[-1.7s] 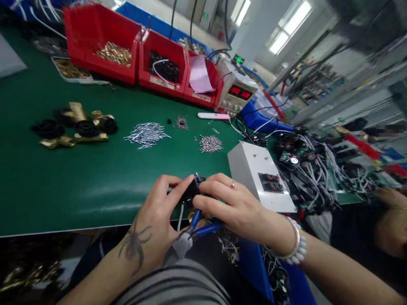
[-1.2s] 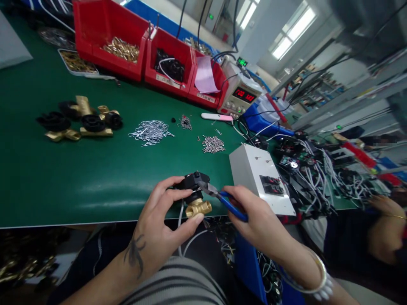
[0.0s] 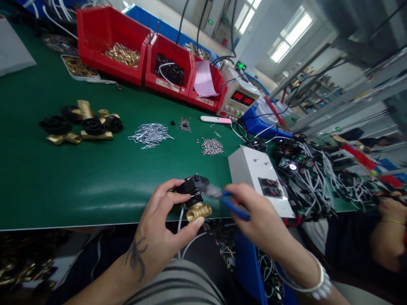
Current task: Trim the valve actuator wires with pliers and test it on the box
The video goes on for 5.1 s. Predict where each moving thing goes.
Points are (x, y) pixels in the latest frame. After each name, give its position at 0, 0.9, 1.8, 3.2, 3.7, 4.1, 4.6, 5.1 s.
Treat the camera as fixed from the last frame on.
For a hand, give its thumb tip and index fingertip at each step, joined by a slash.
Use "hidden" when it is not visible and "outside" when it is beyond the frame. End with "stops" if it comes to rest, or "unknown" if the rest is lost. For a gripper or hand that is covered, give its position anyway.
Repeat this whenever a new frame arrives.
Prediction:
blue-handled cutting pliers: (227, 198) (240, 198) (260, 199) (228, 206) (238, 205) (222, 210) (218, 215) (225, 205)
left hand: (193, 212)/(188, 198) (197, 214)/(190, 202) (199, 214)/(192, 202) (201, 216)/(192, 203) (201, 215)/(194, 197) (203, 217)/(197, 204) (202, 216)/(196, 203) (201, 213)/(192, 199)
right hand: (239, 197)/(231, 191) (243, 197)/(234, 190) (247, 198)/(239, 190) (237, 204)/(226, 201) (218, 220)/(212, 187) (209, 222)/(198, 198) (208, 218)/(198, 202) (239, 207)/(228, 199)

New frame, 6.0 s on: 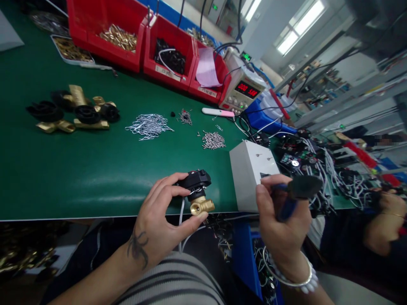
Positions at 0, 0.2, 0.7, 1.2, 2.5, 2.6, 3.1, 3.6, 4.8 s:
blue-handled cutting pliers: (291, 193) (223, 197) (262, 200) (236, 197) (260, 196) (264, 196) (233, 194) (215, 199) (223, 207)
left hand: (198, 207)/(189, 194) (197, 207)/(188, 194) (197, 207)/(187, 194) (197, 207)/(186, 194) (195, 206)/(185, 193) (196, 207)/(186, 192) (195, 206)/(185, 191) (195, 207)/(185, 191) (202, 216)/(190, 201)
right hand: (253, 187)/(252, 181) (232, 197)/(221, 192) (243, 192)/(236, 185) (239, 192)/(230, 186) (244, 187)/(239, 181) (243, 189)/(236, 183) (236, 192)/(226, 187) (230, 201)/(218, 195) (234, 205)/(224, 201)

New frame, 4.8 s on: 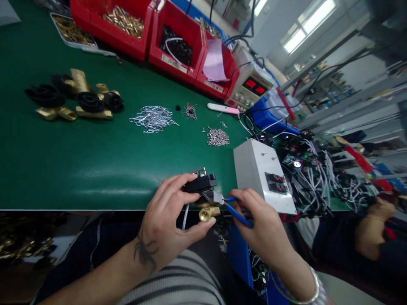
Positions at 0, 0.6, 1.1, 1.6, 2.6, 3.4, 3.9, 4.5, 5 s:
black valve actuator with brass valve and white cable: (203, 193) (203, 191) (204, 192) (204, 191) (243, 204) (255, 215) (246, 213) (255, 225) (248, 224)
blue-handled cutting pliers: (229, 205) (227, 203) (235, 203) (259, 203) hidden (270, 177) stops
left hand: (209, 213)/(197, 197) (208, 211)/(197, 197) (208, 211)/(199, 198) (207, 210)/(198, 198) (257, 246)/(245, 176) (265, 197)/(248, 183) (280, 230)/(230, 180) (281, 251)/(245, 191) (271, 252)/(238, 191)
right hand: (240, 203)/(230, 199) (238, 204)/(228, 200) (240, 201)/(231, 198) (244, 196)/(237, 193) (252, 205)/(230, 169) (264, 150)/(262, 150) (270, 146)/(264, 145) (283, 140)/(267, 152) (287, 140)/(266, 153)

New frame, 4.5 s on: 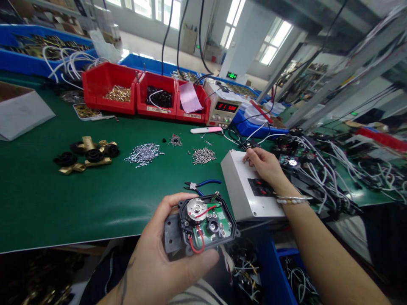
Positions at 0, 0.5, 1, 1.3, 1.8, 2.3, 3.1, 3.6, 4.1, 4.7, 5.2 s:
black valve actuator with brass valve and white cable: (202, 225) (202, 226) (198, 217) (199, 218) (199, 218) (189, 208) (192, 219) (193, 219) (192, 218) (190, 217) (156, 224)
left hand: (222, 243)/(196, 199) (218, 247)/(195, 201) (191, 197)/(201, 200) (189, 196)/(199, 195) (187, 195)/(197, 194) (178, 194)/(186, 185) (174, 198)/(196, 200) (173, 198)/(194, 200) (173, 195)/(194, 196) (172, 196)/(190, 199) (172, 205)/(186, 199)

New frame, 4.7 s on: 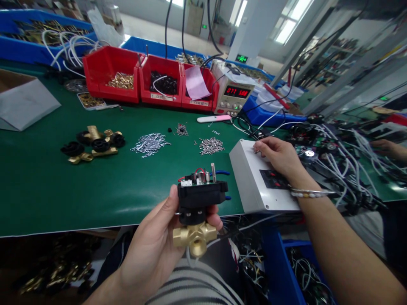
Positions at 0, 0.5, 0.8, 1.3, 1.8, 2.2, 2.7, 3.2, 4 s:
black valve actuator with brass valve and white cable: (199, 209) (162, 216) (148, 223) (192, 202) (194, 204) (195, 207) (197, 207) (198, 207) (206, 209)
left hand: (180, 186)/(199, 190) (180, 196)/(195, 191) (177, 187)/(185, 198) (171, 187)/(202, 183) (171, 188)/(197, 183) (190, 192)/(187, 178) (182, 184)/(194, 181) (181, 184)/(192, 179) (192, 184)/(198, 180)
right hand: (252, 141)/(254, 148) (253, 145)/(255, 148) (253, 145)/(254, 148) (251, 147)/(253, 148) (251, 144)/(253, 148) (254, 138)/(256, 151) (254, 138)/(255, 150) (305, 124)/(305, 127) (221, 240)/(212, 235)

